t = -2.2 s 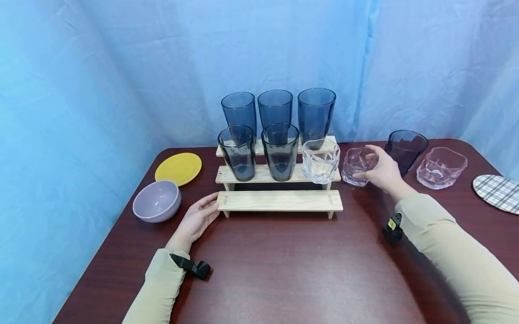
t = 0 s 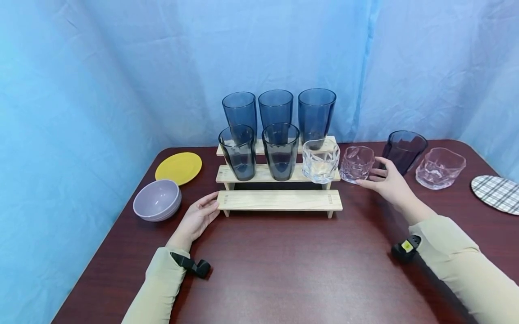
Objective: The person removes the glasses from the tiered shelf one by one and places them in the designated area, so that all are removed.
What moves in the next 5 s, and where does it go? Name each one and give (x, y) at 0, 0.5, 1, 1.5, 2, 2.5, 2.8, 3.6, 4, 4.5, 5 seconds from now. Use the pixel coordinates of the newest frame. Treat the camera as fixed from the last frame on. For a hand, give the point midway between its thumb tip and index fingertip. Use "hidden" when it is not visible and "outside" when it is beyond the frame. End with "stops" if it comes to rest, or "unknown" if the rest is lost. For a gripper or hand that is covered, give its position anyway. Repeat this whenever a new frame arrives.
right hand: (369, 167) (371, 177) (364, 180) (358, 175) (348, 166) (341, 157) (337, 155) (326, 154) stops

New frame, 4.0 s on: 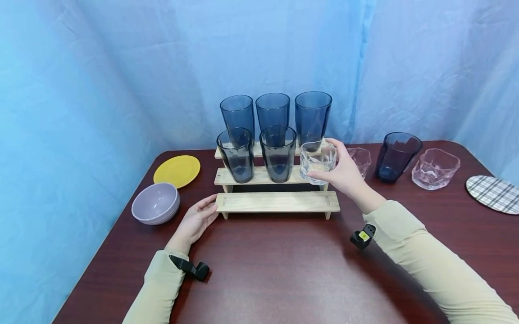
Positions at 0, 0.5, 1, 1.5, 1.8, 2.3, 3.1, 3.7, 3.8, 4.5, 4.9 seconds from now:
wide clear textured glass: (318, 163) (319, 163) (320, 167) (324, 169) (332, 172) (345, 178) (367, 184) (395, 189) (400, 189) (434, 188) (448, 191)
right hand: (321, 155) (320, 155) (322, 158) (325, 161) (332, 165) (345, 172) (368, 178) (397, 179) (401, 179) (434, 176) (451, 179)

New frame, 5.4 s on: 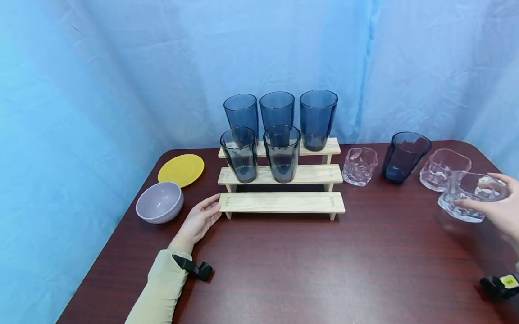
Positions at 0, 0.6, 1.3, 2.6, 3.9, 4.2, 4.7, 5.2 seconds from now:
right hand: (477, 182) (472, 186) (473, 186) (466, 171) (366, 179) (348, 180) (332, 167) (313, 154)

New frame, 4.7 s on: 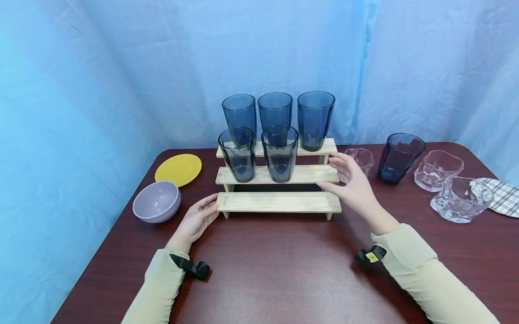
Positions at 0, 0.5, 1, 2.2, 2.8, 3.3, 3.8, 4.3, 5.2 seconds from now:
tall smoky gray tumbler: (280, 154) (280, 154) (280, 154) (280, 154) (281, 158) (285, 162) (294, 168) (310, 176) (360, 186)
right hand: (329, 167) (311, 154) (296, 146) (285, 143) (288, 147) (292, 154) (299, 161) (315, 167) (367, 178)

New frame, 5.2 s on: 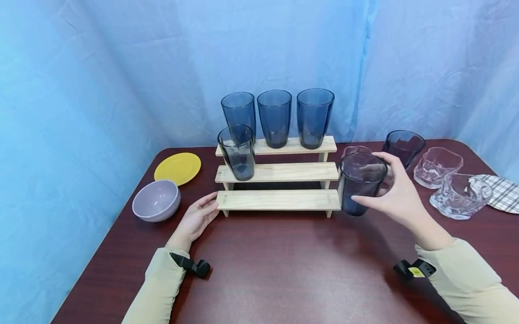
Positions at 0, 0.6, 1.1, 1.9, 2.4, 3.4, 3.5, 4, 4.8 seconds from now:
tall smoky gray tumbler: (360, 184) (390, 188) (402, 187) (416, 185) (419, 183) (424, 180) stops
right hand: (366, 176) (393, 179) (406, 178) (425, 174) (429, 174) (433, 171) (432, 169) (424, 163) (367, 165)

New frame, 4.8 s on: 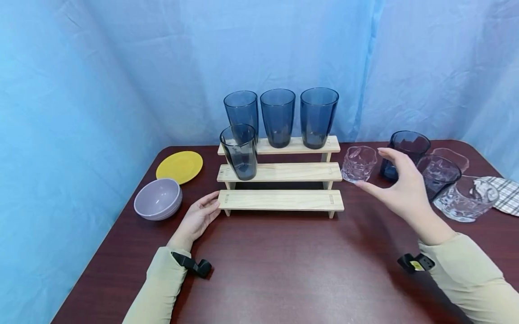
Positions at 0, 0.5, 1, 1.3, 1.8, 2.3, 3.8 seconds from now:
tall smoky gray tumbler: (240, 152) (240, 152) (240, 152) (240, 152) (240, 152) (239, 152) (248, 163)
right hand: (371, 166) (329, 167) (287, 161) (271, 156) (253, 148) (247, 145) (257, 159)

